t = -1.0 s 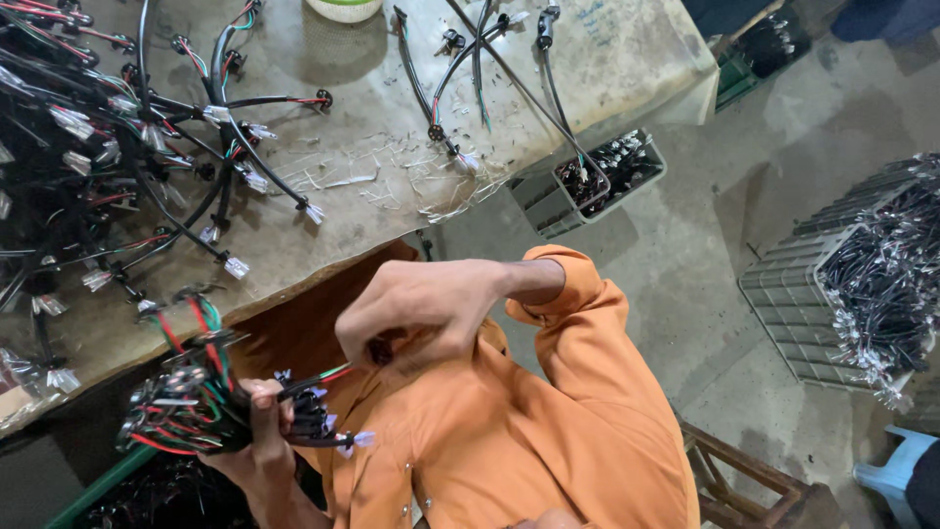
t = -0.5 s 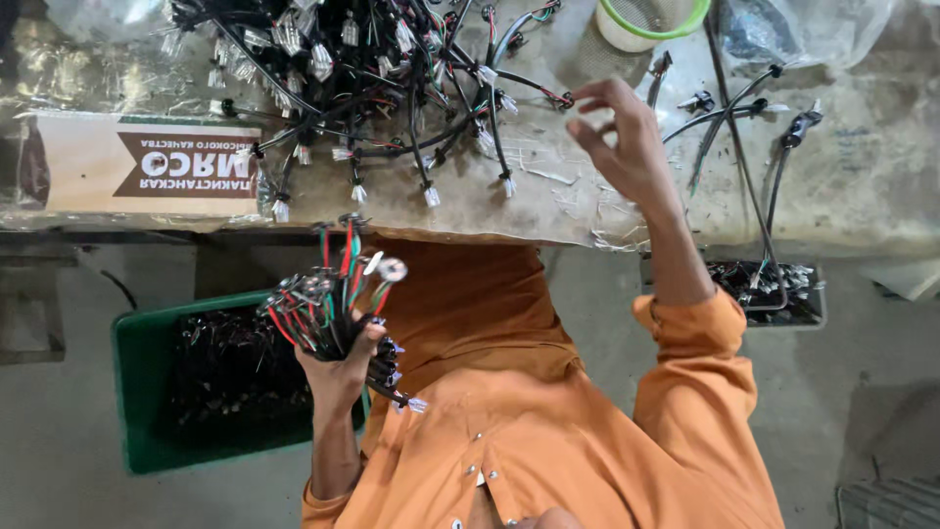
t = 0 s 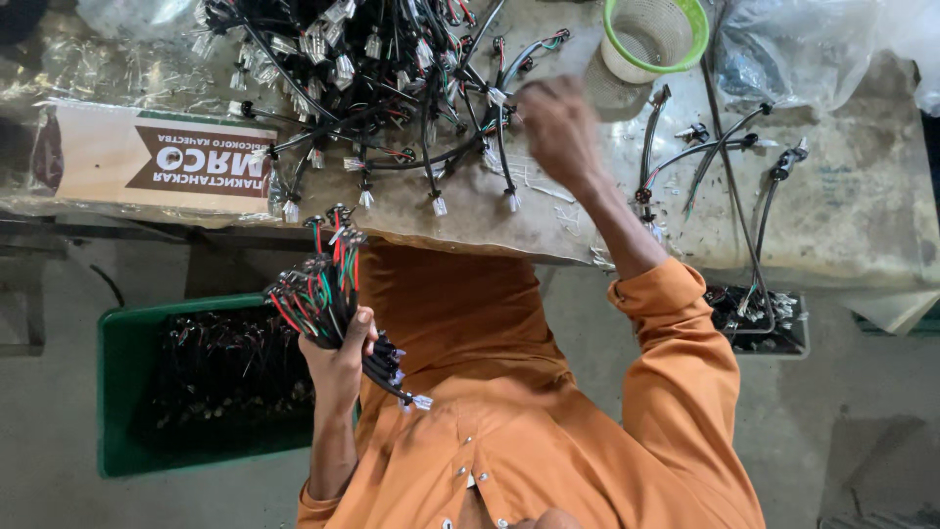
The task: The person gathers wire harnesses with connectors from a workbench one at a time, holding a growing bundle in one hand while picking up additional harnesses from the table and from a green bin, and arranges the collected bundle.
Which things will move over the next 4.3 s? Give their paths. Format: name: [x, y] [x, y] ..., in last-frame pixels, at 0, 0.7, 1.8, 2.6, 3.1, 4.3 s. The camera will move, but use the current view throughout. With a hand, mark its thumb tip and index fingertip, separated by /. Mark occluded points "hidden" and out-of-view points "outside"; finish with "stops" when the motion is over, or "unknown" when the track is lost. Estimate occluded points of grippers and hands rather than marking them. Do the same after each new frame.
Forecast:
bundle of wire harnesses: [329, 306] [375, 304] [383, 305] [405, 305] [412, 298] [471, 305]
black wire harness: [426, 151] [469, 262] hidden hidden hidden hidden
black wire harness: [526, 105] [526, 105] [525, 122] [523, 331] [486, 297] hidden
black wire harness: hidden hidden hidden [570, 153] [570, 153] [553, 254]
left hand: [367, 310]/[366, 315] [418, 319]/[404, 299] [422, 316]/[411, 311] [455, 334]/[444, 319] [452, 320]/[438, 307] [482, 332]/[501, 303]
right hand: [529, 109]/[518, 97] [514, 286]/[498, 279] [574, 151]/[581, 141] [553, 360]/[545, 348] [531, 294]/[546, 282] [578, 274]/[564, 233]

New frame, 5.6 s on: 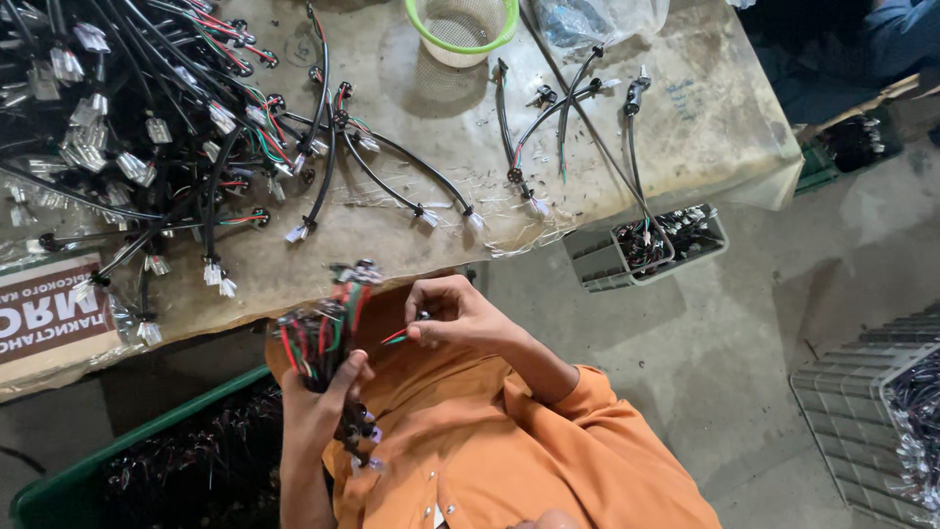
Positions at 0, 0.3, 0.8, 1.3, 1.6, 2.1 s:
bundle of wire harnesses: [326, 353] [350, 364] [259, 403] [288, 355] [323, 360] [312, 365]
black wire harness: [379, 345] [396, 358] hidden hidden hidden hidden
black wire harness: [373, 176] [373, 176] [380, 174] [332, 316] [373, 338] hidden
left hand: [358, 355]/[361, 363] [382, 387]/[370, 377] [304, 392]/[295, 398] [332, 347]/[325, 346] [366, 366]/[357, 364] [348, 387]/[334, 366]
right hand: [409, 335]/[413, 327] [412, 357]/[411, 340] [407, 186]/[425, 175] [390, 373]/[394, 355] [398, 328]/[401, 311] [450, 313]/[413, 306]

